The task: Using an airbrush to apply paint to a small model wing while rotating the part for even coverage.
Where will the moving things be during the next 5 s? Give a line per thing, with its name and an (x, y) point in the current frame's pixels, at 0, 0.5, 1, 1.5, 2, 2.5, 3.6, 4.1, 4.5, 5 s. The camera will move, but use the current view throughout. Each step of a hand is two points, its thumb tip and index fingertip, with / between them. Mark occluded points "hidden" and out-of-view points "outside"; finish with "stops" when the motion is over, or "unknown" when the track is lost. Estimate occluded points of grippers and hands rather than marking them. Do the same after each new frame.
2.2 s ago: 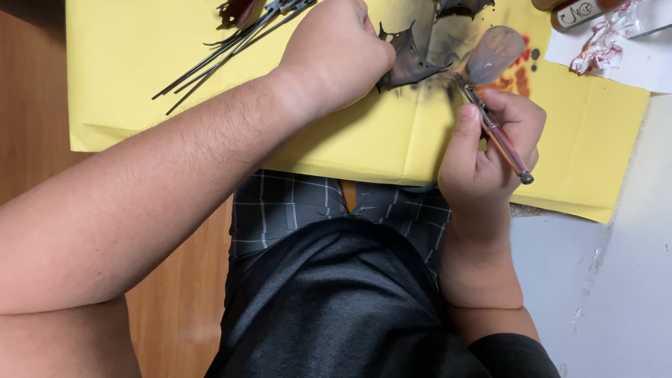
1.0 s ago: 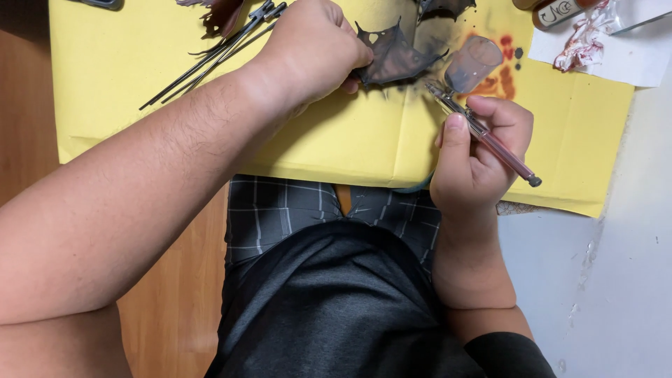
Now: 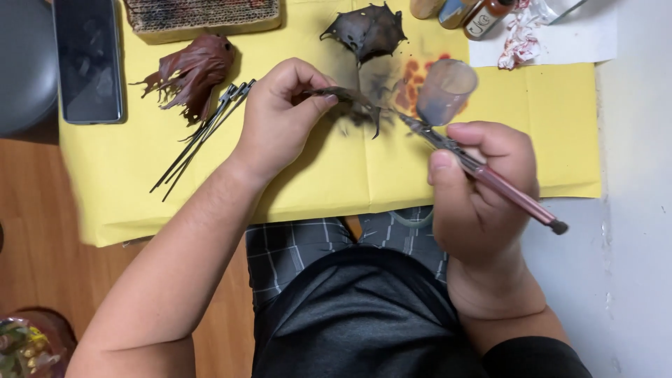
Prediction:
pink and silver airbrush with paint cup: (460, 155) (441, 157) (440, 158) (460, 173) (469, 171) (458, 172) (428, 179) (435, 174) (435, 171) (479, 138)
dark bat-like model wing: (354, 102) (356, 105) (357, 105) (356, 108) (361, 110) (346, 157) (345, 149) (349, 156) (354, 155) (359, 145)
left hand: (334, 96)/(326, 91) (335, 98)/(330, 96) (334, 100)/(330, 98) (324, 102)/(330, 95) (323, 103)/(328, 99) (329, 123)/(322, 135) (312, 119)/(321, 127) (339, 126)/(329, 138) (342, 133)/(333, 146) (340, 124)/(338, 136)
right hand: (448, 153)/(461, 131) (429, 153)/(441, 136) (426, 154)/(442, 139) (443, 169)/(460, 143) (453, 165)/(467, 142) (441, 171)/(451, 146) (408, 174)/(423, 156) (417, 170)/(425, 148) (417, 167)/(426, 146) (466, 129)/(471, 118)

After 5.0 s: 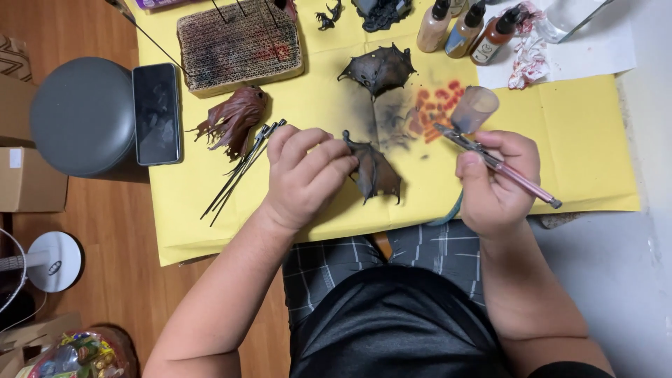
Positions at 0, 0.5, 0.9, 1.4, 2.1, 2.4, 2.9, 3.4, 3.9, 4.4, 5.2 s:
pink and silver airbrush with paint cup: (486, 158) (501, 147) (503, 151) (497, 150) (492, 147) (491, 148) (498, 153) (497, 152) (493, 152) stops
dark bat-like model wing: (372, 170) (364, 147) (357, 145) (357, 145) (357, 145) (357, 145) (357, 145) (357, 145) (357, 145) (357, 145) (360, 139)
left hand: (350, 154)/(351, 164) (332, 153)/(326, 124) (307, 313)/(327, 317) (293, 354)/(305, 334) (306, 338)/(300, 338) (296, 327)/(297, 327) (304, 323)/(301, 323) (287, 343)/(296, 330) (297, 327)/(308, 320) (313, 216)/(311, 217) (324, 163)/(318, 163)
right hand: (473, 149)/(477, 139) (493, 141)/(504, 134) (492, 145)/(502, 138) (486, 146)/(499, 140) (485, 144)/(496, 136) (485, 146)/(498, 137) (490, 151)/(498, 142) (488, 149)/(495, 137) (486, 151)/(490, 137) (485, 148)/(485, 139) (478, 150)/(476, 142)

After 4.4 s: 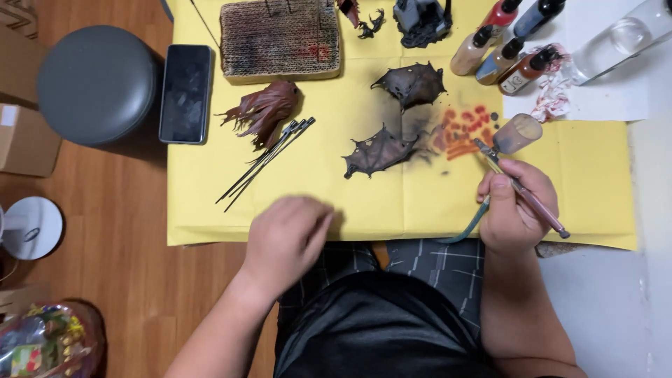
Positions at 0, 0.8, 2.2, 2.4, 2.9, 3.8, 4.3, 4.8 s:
pink and silver airbrush with paint cup: (511, 180) (509, 181) (512, 176) (513, 175) (508, 175) (459, 189) stops
dark bat-like model wing: (379, 153) (381, 147) (357, 152) (359, 152) (378, 152) (378, 141) stops
left hand: (331, 215)/(328, 217) (345, 166)/(339, 165) (342, 172)/(328, 137) (357, 186)/(335, 130) (360, 172)/(370, 129) (352, 155)/(374, 116) stops
right hand: (501, 173)/(503, 164) (496, 174)/(495, 166) (504, 173)/(511, 160) (504, 173)/(510, 159) (498, 170)/(506, 153) (447, 188)/(451, 171) stops

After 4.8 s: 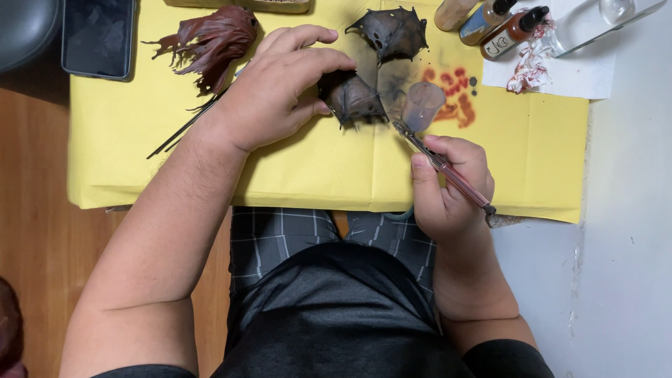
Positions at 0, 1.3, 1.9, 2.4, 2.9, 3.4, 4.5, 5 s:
pink and silver airbrush with paint cup: (436, 160) (431, 164) (421, 159) (409, 167) (443, 155) (440, 157) (416, 148) (414, 149)
left hand: (327, 112)/(349, 66) (327, 113)/(348, 68) (330, 113)/(347, 69) (329, 114)/(347, 70) (325, 112)/(347, 72) (326, 112)/(349, 73) (326, 114)/(334, 61) (325, 114)/(334, 63)
right hand: (423, 157)/(435, 141) (416, 160)/(427, 140) (408, 156)/(419, 142) (395, 164)/(405, 149) (428, 153)/(437, 137) (426, 153)/(436, 141) (404, 147)/(414, 131) (401, 148)/(413, 134)

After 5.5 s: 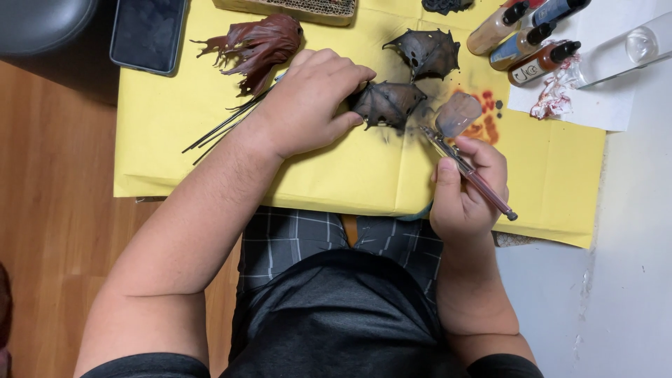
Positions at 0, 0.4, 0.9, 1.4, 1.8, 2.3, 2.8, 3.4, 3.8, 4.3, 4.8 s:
pink and silver airbrush with paint cup: (461, 165) (434, 169) (424, 166) (423, 169) (421, 165) (411, 163) (411, 162) (419, 178) (422, 178) (436, 172) (446, 165)
left hand: (361, 123)/(371, 78) (355, 128)/(368, 75) (352, 124)/(366, 84) (354, 125)/(364, 91) (344, 113)/(362, 87) (342, 110)/(361, 90) (342, 109)/(362, 90) (353, 124)/(372, 106) (354, 123)/(372, 107) (358, 128)/(372, 108) (360, 132)/(369, 110)
right hand: (449, 161)/(461, 143) (422, 167)/(432, 147) (412, 164)/(425, 149) (411, 166)/(423, 151) (409, 162)/(420, 142) (398, 160)/(410, 145) (399, 159)/(410, 146) (409, 174)/(418, 157) (410, 174)/(421, 160) (424, 168)/(437, 149) (434, 158)/(447, 142)

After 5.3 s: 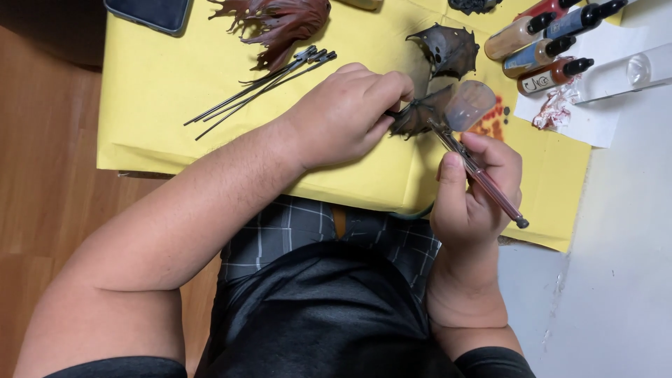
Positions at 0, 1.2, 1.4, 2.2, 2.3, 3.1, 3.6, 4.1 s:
pink and silver airbrush with paint cup: (469, 167) (457, 160) (463, 162) (462, 162) (463, 161) (466, 161) (474, 162) (473, 157)

